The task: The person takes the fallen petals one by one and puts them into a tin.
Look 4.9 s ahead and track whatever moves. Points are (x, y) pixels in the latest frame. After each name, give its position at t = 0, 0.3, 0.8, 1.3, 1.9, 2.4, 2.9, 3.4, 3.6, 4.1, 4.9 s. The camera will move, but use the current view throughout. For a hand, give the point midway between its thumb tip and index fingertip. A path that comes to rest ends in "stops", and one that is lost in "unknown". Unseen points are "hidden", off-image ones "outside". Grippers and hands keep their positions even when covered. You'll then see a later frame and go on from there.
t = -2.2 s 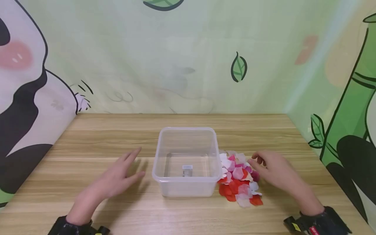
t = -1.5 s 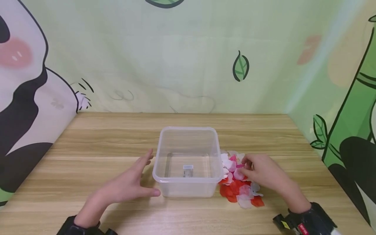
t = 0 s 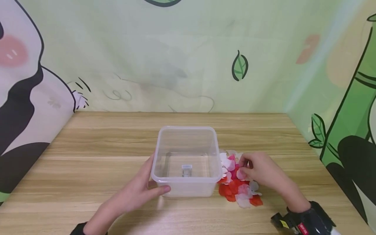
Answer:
light pink petal: (241, 174) (241, 171) (239, 162) (233, 152) (215, 156) (210, 160) hidden hidden hidden hidden hidden
translucent pink petal: (244, 189) (244, 189) (244, 189) (244, 189) (244, 189) (244, 189) (244, 189) (244, 189) (244, 189) (243, 189) (242, 179)
right hand: (234, 166) (234, 163) (233, 156) (231, 146) (216, 152) (210, 155) (219, 150) (230, 167) (235, 174) (240, 181) (239, 174)

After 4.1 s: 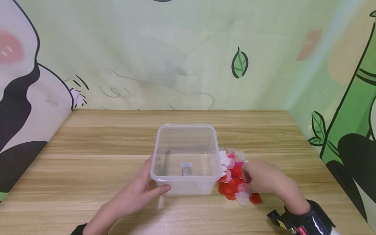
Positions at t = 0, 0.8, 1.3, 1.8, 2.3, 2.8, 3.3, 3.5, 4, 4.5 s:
translucent pink petal: (243, 187) (242, 178) (238, 161) (236, 158) (235, 161) (236, 160) (231, 157) (230, 151) (222, 152) (206, 159)
right hand: (240, 180) (239, 172) (235, 159) (235, 156) (231, 157) (230, 159) (227, 154) (227, 150) (216, 151) (206, 159)

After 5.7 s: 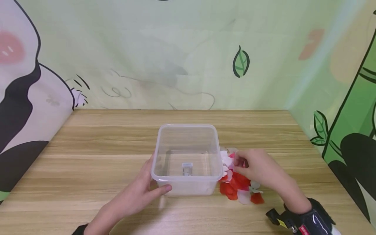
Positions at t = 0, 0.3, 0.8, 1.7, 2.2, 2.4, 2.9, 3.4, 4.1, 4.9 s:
pale pinkish-white petal: (244, 196) (244, 196) (243, 196) (243, 191) (238, 177) (234, 167) (232, 153) (224, 151) (205, 173) hidden
right hand: (229, 165) (236, 178) (239, 186) (237, 181) (233, 170) (231, 163) (229, 151) (223, 149) (214, 153) (226, 151)

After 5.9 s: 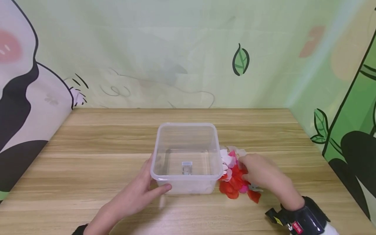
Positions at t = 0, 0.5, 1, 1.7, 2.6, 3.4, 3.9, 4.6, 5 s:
red petal: hidden hidden hidden (238, 168) (235, 153) (218, 153) (212, 159) (204, 186) (204, 186)
right hand: (236, 171) (235, 172) (235, 172) (237, 163) (229, 149) (215, 149) (210, 155) (216, 152) (223, 157)

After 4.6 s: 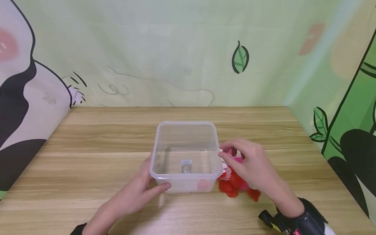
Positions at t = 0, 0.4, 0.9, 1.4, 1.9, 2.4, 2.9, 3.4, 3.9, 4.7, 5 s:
red petal: (254, 195) (254, 195) (254, 195) (254, 195) (254, 197) (253, 195) (250, 188) (246, 181) (245, 176) (238, 151) (234, 144)
right hand: (215, 151) (223, 155) (238, 174) (245, 186) (244, 186) (245, 184) (243, 179) (242, 174) (237, 163) (232, 149) (231, 142)

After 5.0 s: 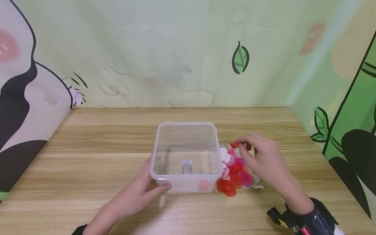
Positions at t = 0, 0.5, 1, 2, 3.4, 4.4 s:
red petal: (234, 145) (222, 151) (210, 164) (207, 184) stops
bright pink petal: (247, 179) (247, 179) (247, 179) (247, 179) (244, 172) (241, 160)
right hand: (231, 143) (221, 148) (211, 155) (234, 159) (242, 166) (239, 154)

